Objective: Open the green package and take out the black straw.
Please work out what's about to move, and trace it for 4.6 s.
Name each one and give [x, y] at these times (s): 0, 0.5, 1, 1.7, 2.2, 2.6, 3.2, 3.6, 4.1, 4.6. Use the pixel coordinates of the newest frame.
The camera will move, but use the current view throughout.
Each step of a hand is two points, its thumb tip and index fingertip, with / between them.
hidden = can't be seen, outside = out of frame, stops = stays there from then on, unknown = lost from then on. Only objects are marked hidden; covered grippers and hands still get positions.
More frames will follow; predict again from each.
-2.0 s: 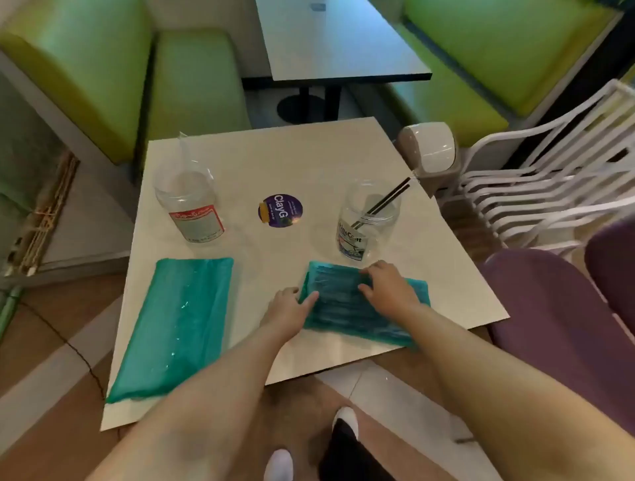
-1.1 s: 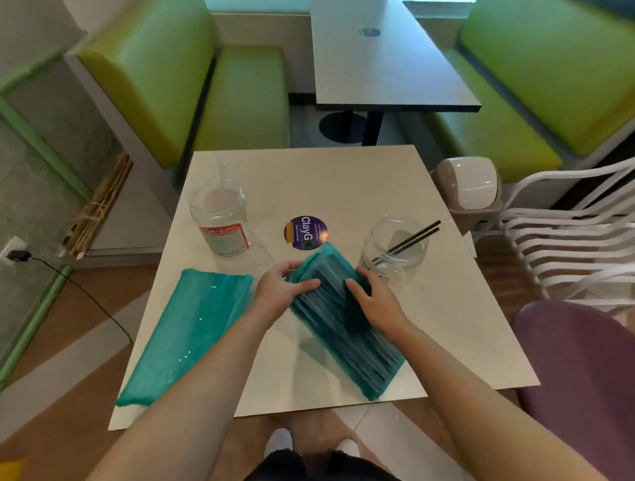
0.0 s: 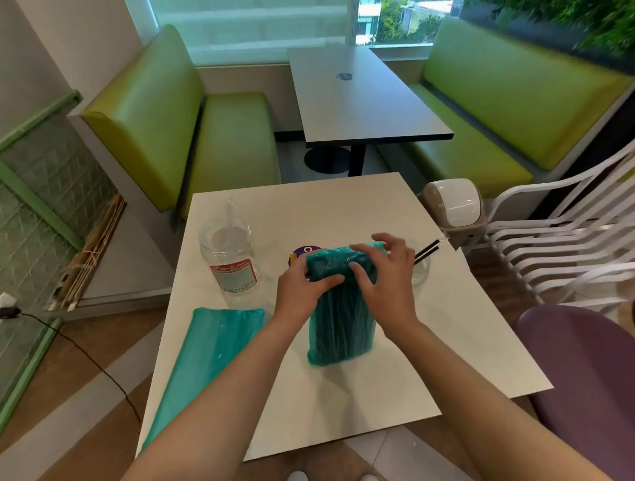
green plastic package of black straws: [341, 305] [341, 311] [338, 307] [339, 306] [334, 304] [323, 296] [315, 296] [324, 294] [320, 271] [349, 289]
left hand: [343, 277]/[327, 252] [339, 279]/[331, 255] [334, 279]/[330, 252] [333, 259]/[323, 259] [325, 256]/[330, 245] [308, 248]/[312, 238] [291, 247]/[295, 238] [307, 246]/[305, 237] [315, 249]/[305, 240] [333, 278]/[297, 239]
right hand: [354, 263]/[352, 245] [323, 272]/[334, 265] [355, 253]/[358, 252] [362, 247]/[359, 250] [368, 245]/[383, 235] [401, 229]/[404, 223] [411, 231]/[416, 229] [336, 283]/[335, 278] [302, 305]/[327, 269] [371, 278]/[364, 261]

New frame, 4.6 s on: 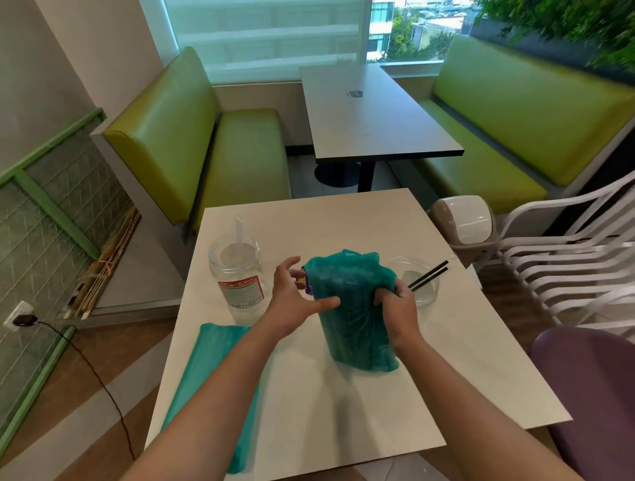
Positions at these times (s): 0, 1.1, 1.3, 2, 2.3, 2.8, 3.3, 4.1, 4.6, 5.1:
green plastic package of black straws: [354, 310] [345, 315] [346, 315] [347, 301] [349, 306] [348, 314] [349, 324] [349, 330] [347, 328] [348, 324]
left hand: [338, 300]/[303, 259] [346, 314]/[330, 292] [342, 287]/[332, 267] [317, 248]/[311, 236] [314, 264]/[342, 260] [335, 302]/[327, 258] [332, 318]/[332, 277] [344, 346]/[331, 272] [354, 319]/[331, 291] [357, 327]/[333, 283]
right hand: [377, 300]/[369, 283] [362, 273]/[360, 264] [368, 276]/[367, 268] [367, 259]/[360, 258] [370, 259]/[356, 255] [376, 309]/[370, 268] [385, 310]/[364, 280] [376, 318]/[369, 277] [376, 322]/[366, 300] [356, 305]/[367, 277]

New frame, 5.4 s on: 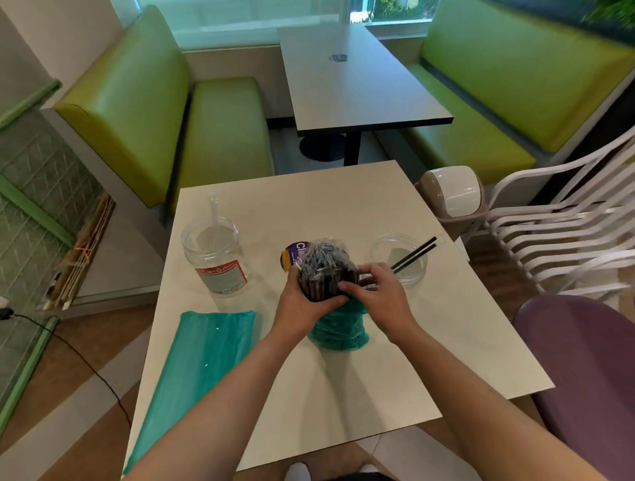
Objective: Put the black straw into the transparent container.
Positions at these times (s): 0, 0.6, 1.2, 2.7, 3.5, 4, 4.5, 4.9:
green plastic package of black straws: [335, 307] [332, 310] [333, 308] [339, 289] [337, 286] [337, 291] [338, 296] [337, 299]
bunch of wrapped black straws: hidden [361, 277] [365, 270] [411, 257] [394, 262] [386, 253] [387, 244] [387, 244]
left hand: [345, 301]/[313, 265] [339, 303]/[308, 265] [342, 286]/[302, 258] [347, 270]/[311, 249] [345, 268]/[309, 245] [344, 273]/[309, 248] [350, 281]/[320, 255] [350, 283]/[317, 254]
right hand: [340, 284]/[350, 275] [348, 284]/[349, 279] [355, 273]/[350, 268] [415, 240]/[446, 239] [383, 232]/[390, 233] [384, 243]/[397, 217] [348, 270]/[351, 245] [352, 270]/[354, 266]

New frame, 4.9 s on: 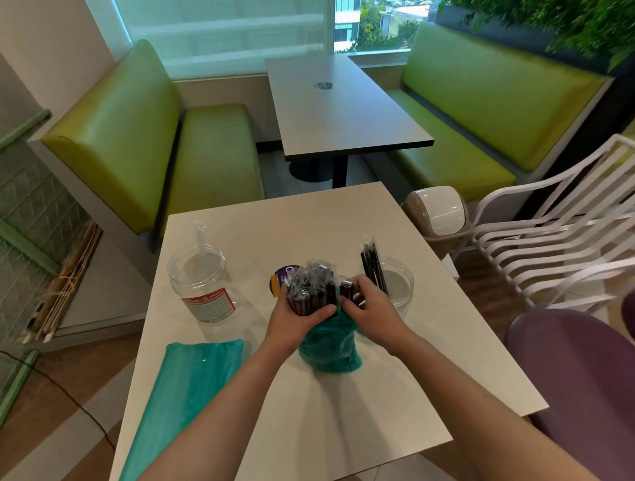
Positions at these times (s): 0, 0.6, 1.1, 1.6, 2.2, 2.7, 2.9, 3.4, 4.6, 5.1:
bunch of wrapped black straws: [348, 291] [360, 282] [367, 277] [386, 240] [380, 272] [373, 273] [373, 271] hidden hidden hidden
left hand: [338, 309]/[305, 280] [335, 302]/[300, 277] [340, 304]/[302, 277] [339, 298]/[305, 276] [335, 293]/[302, 275] [332, 295]/[296, 276] [327, 296]/[291, 276] [330, 298]/[299, 278] [335, 303]/[302, 281] [336, 304]/[304, 282]
right hand: [339, 296]/[341, 292] [354, 269]/[351, 265] [357, 267]/[355, 266] [393, 195]/[388, 205] [374, 243]/[377, 248] [361, 266]/[378, 250] [368, 262]/[382, 236] [333, 292]/[336, 264] [338, 293]/[341, 290] [344, 291]/[347, 288]

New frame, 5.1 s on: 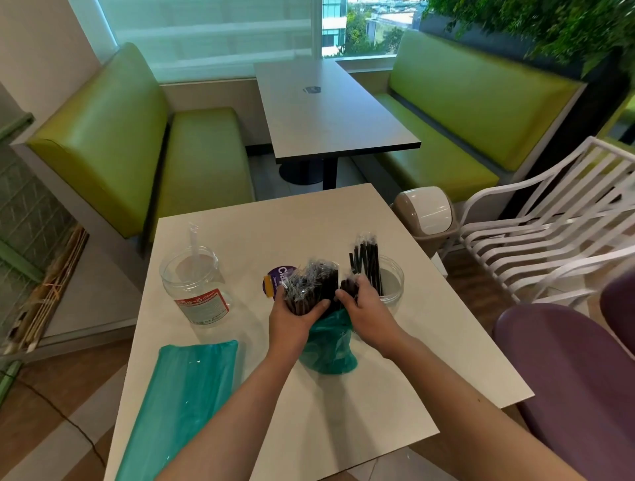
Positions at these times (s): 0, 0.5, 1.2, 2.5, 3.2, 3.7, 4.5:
green plastic package of black straws: [324, 327] [325, 324] [320, 323] [318, 311] [318, 311] [319, 316] [324, 328]
bunch of wrapped black straws: [348, 288] [351, 275] [338, 277] [375, 277] [366, 279] [371, 281] hidden
left hand: [329, 300]/[297, 280] [331, 298]/[299, 275] [333, 320]/[300, 278] [313, 295]/[286, 273] [311, 297]/[284, 275] [313, 302]/[289, 279] [328, 313]/[304, 284]
right hand: [337, 288]/[340, 285] [343, 259]/[348, 259] [328, 269]/[326, 250] [368, 242]/[373, 242] [349, 251]/[361, 240] [354, 259]/[372, 228] [329, 309]/[332, 286]

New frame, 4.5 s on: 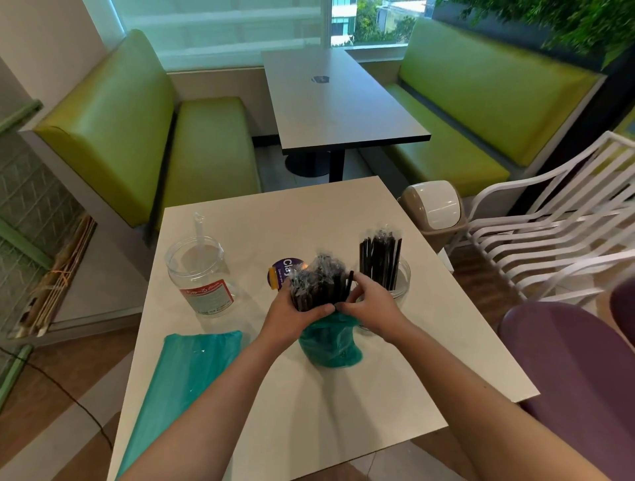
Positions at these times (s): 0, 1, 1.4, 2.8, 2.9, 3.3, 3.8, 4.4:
bunch of wrapped black straws: hidden [351, 288] [373, 255] [379, 263] [379, 263] hidden hidden hidden
left hand: [333, 307]/[309, 276] [332, 291]/[304, 275] [333, 286]/[304, 272] [329, 288]/[301, 274] [329, 288]/[301, 274] [333, 291]/[309, 277] [332, 287]/[307, 273] [334, 283]/[303, 268]
right hand: [334, 303]/[338, 279] [340, 294]/[340, 283] [371, 230]/[369, 229] [362, 274]/[381, 243] [364, 276]/[385, 244] [339, 292]/[346, 252] [346, 280]/[346, 274] [357, 260]/[358, 260]

